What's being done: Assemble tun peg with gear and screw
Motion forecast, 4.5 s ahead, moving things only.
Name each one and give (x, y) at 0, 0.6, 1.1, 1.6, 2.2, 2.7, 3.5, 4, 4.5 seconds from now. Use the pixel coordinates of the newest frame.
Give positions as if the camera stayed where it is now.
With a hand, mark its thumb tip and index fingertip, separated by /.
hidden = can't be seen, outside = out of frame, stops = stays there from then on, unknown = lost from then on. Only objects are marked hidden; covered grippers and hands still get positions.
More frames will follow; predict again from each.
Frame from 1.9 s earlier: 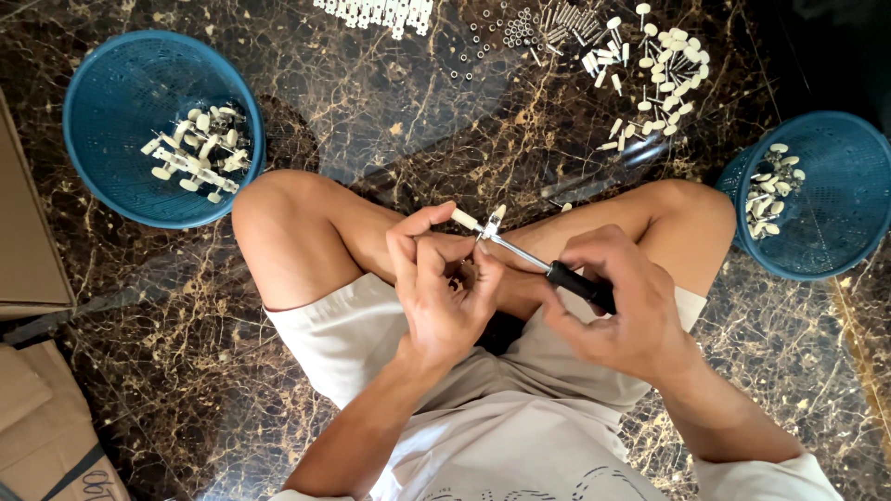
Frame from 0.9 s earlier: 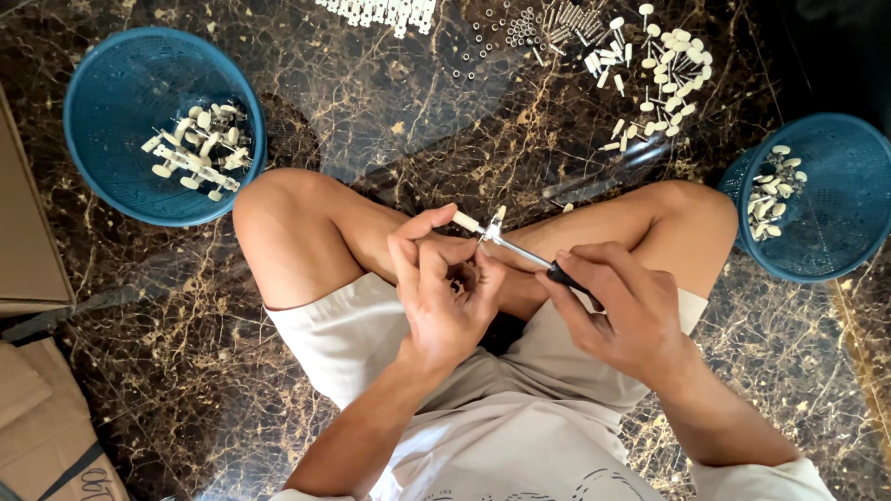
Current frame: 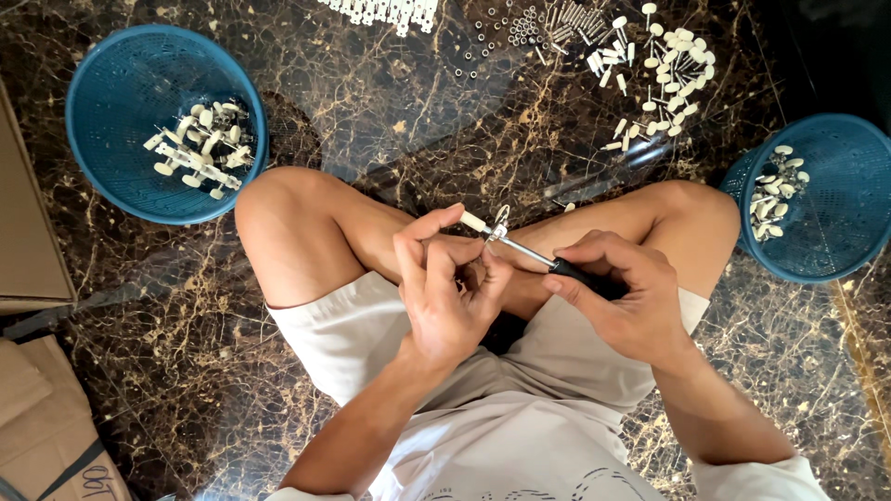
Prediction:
black-handled screwdriver: (557, 266) (592, 269) (589, 266) (581, 265) (578, 265) (575, 263) (594, 284) (575, 288) (633, 264)
metal tuner plate with gear and cream peg: (486, 244) (492, 273) (489, 274) (470, 278) (470, 276) (474, 272) (493, 282) (500, 280) (502, 279)
left hand: (478, 243)/(477, 252) (492, 253)/(491, 262) (489, 242)/(495, 260) (479, 240)/(503, 260) (474, 236)/(493, 258) (477, 246)/(489, 254) (471, 251)/(486, 229) (482, 255)/(493, 230) (477, 247)/(499, 239)
right hand: (549, 278)/(560, 260) (587, 279)/(603, 258) (580, 272)/(595, 256) (573, 273)/(587, 258) (572, 272)/(585, 258) (569, 269)/(582, 256) (580, 293)/(591, 268) (570, 298)/(573, 284) (580, 274)/(577, 245)

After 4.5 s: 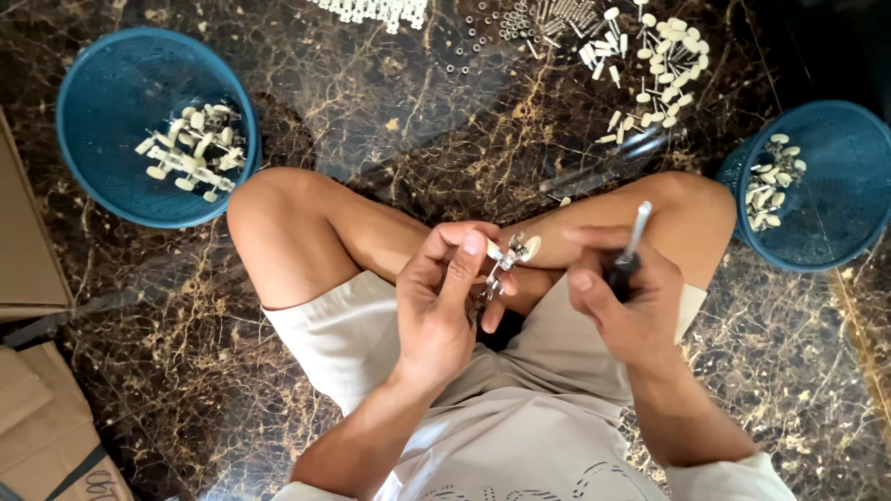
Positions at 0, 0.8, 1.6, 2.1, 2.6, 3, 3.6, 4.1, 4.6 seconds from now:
black-handled screwdriver: (628, 257) (586, 264) (590, 221) (601, 273) (600, 278) (575, 239) (576, 285) (572, 278) (568, 278)
left hand: (471, 243)/(493, 235) (492, 246)/(513, 242) (501, 238)/(525, 234) (498, 237)/(520, 233) (498, 238)/(522, 236) (485, 237)/(507, 233) (468, 241)/(493, 241) (455, 239)/(484, 237) (457, 235)/(463, 229)
right hand: (575, 268)/(572, 239) (542, 261)/(556, 247) (552, 255)/(540, 236) (535, 277)/(558, 243) (539, 269)/(549, 256) (569, 252)/(553, 221) (588, 300)/(576, 285) (586, 284)/(567, 284) (579, 289)/(561, 284)

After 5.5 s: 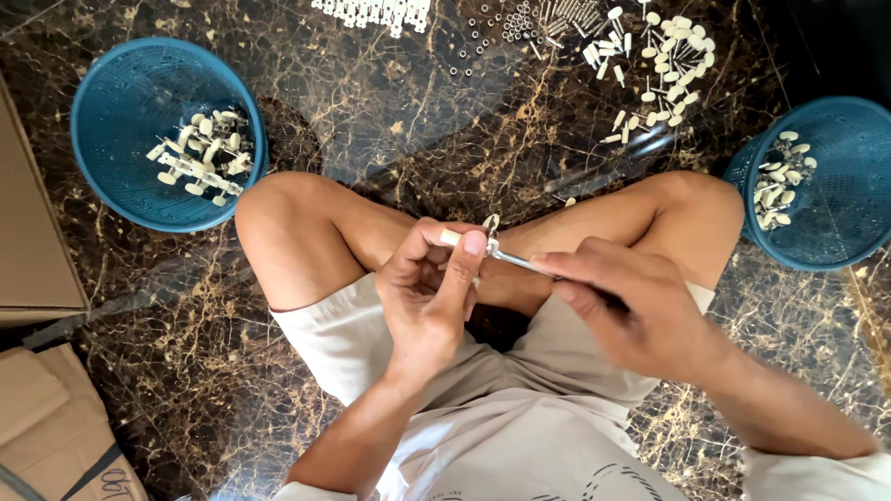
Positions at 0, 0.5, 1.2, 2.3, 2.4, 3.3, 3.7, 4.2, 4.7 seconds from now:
black-handled screwdriver: (557, 274) (583, 268) (596, 266) (651, 272) (648, 271) (569, 197) (495, 184) (535, 195) (535, 195)
metal tuner plate with gear and cream peg: (482, 259) (481, 256) (486, 253) (507, 256) (505, 256) (481, 279) (502, 278) (537, 272) (586, 291)
left hand: (475, 238)/(478, 244) (470, 231)/(474, 240) (481, 225)/(480, 238) (501, 229)/(500, 243) (500, 229)/(498, 243) (473, 228)/(496, 212) (484, 225)/(500, 212) (500, 256)/(498, 207) (534, 302)/(530, 265)
right hand: (560, 291)/(537, 260) (582, 286)/(523, 250) (586, 273)/(525, 246) (589, 278)/(535, 248) (583, 276)/(533, 247) (548, 194)/(544, 182) (484, 186)/(489, 187) (491, 177)/(486, 191) (615, 358)/(576, 314)

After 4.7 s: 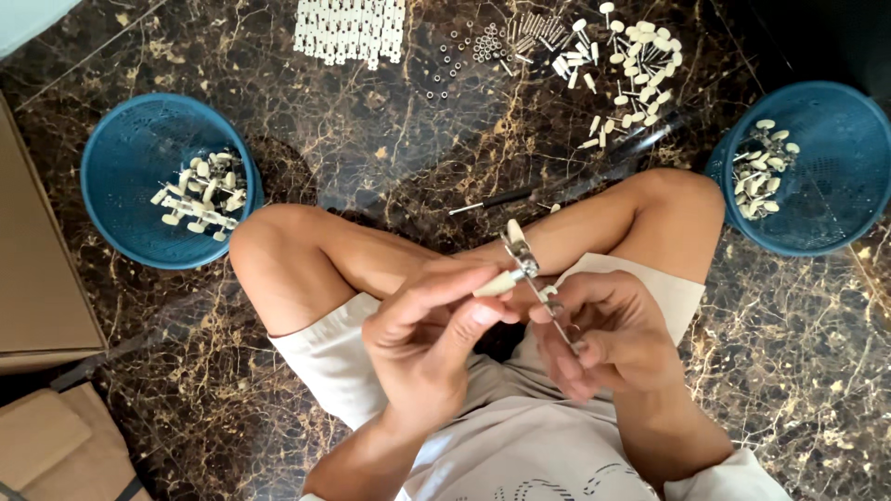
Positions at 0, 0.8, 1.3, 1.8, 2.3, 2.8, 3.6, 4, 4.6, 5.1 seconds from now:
metal tuner plate with gear and cream peg: (544, 294) (547, 292) (545, 293) (539, 289) (543, 292) (542, 292) (541, 293) (529, 276) (461, 230) (435, 185)
left hand: (493, 308)/(485, 273) (491, 295)/(477, 276) (492, 296)/(478, 279) (494, 297)/(478, 283) (492, 297)/(479, 284) (490, 298)/(477, 284) (488, 294)/(478, 280) (480, 282)/(456, 236) (466, 223)/(452, 202) (436, 177)/(435, 164)
right hand: (581, 356)/(542, 317) (582, 346)/(538, 308) (582, 337)/(534, 306) (574, 327)/(530, 305) (582, 355)/(548, 313) (580, 353)/(547, 315) (576, 351)/(546, 315) (550, 340)/(528, 297) (499, 262)/(497, 245) (540, 151)/(539, 147)

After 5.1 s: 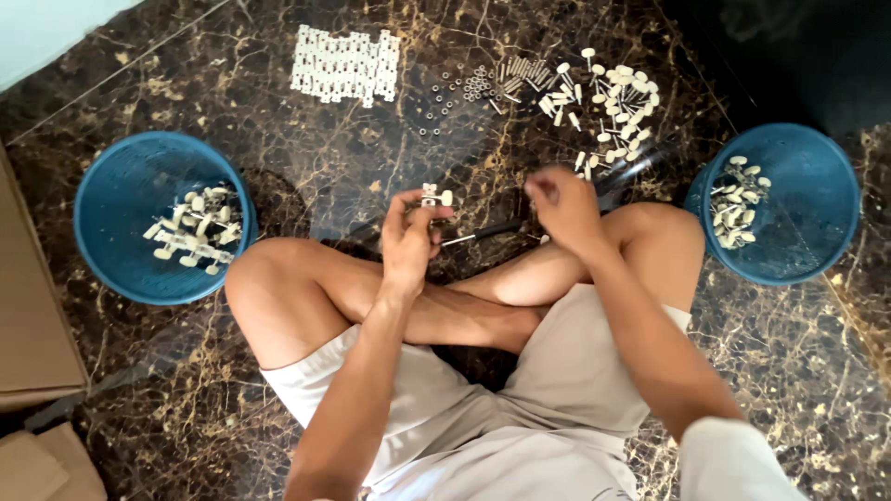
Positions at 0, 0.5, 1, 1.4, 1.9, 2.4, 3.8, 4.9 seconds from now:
metal tuner plate with gear and cream peg: (429, 217) (422, 214) (424, 213) (420, 211) (420, 210) (423, 212) (436, 215) (485, 277)
tuning peg with cream knob and worm shaft: hidden hidden hidden hidden hidden hidden (589, 156) (517, 296)
left hand: (430, 209)/(429, 196) (424, 210)/(423, 197) (424, 211)/(423, 196) (422, 209)/(420, 194) (420, 210)/(421, 195) (422, 209)/(423, 196) (439, 218)/(429, 196) (486, 291)/(483, 280)
right hand: (529, 183)/(528, 179) (570, 125)/(577, 117) (538, 121)/(543, 117) (617, 114)/(617, 108) (611, 103)/(618, 96) (642, 91)/(640, 84) (588, 162)/(584, 147) (514, 301)/(524, 290)

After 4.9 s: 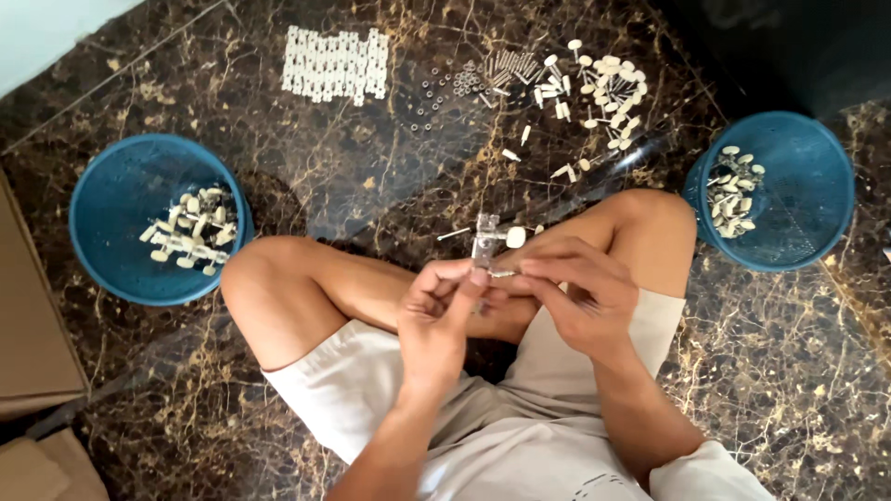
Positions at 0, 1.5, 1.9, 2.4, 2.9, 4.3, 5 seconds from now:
metal tuner plate with gear and cream peg: (480, 260) (496, 285) (508, 302) (510, 299) (516, 308) (572, 356) (540, 344)
tuning peg with cream knob and worm shaft: (512, 274) (515, 291) (524, 306) (528, 305) (534, 314) (582, 348) (563, 361)
left hand: (482, 274)/(479, 263) (489, 319)/(481, 291) (500, 336)/(498, 312) (499, 327)/(495, 306) (502, 338)/(506, 313) (564, 393)/(557, 360) (521, 377)/(517, 360)
right hand: (509, 279)/(519, 267) (503, 304)/(536, 276) (509, 335)/(510, 251) (510, 326)/(515, 250) (518, 333)/(530, 257) (591, 377)/(633, 228) (598, 325)/(605, 294)

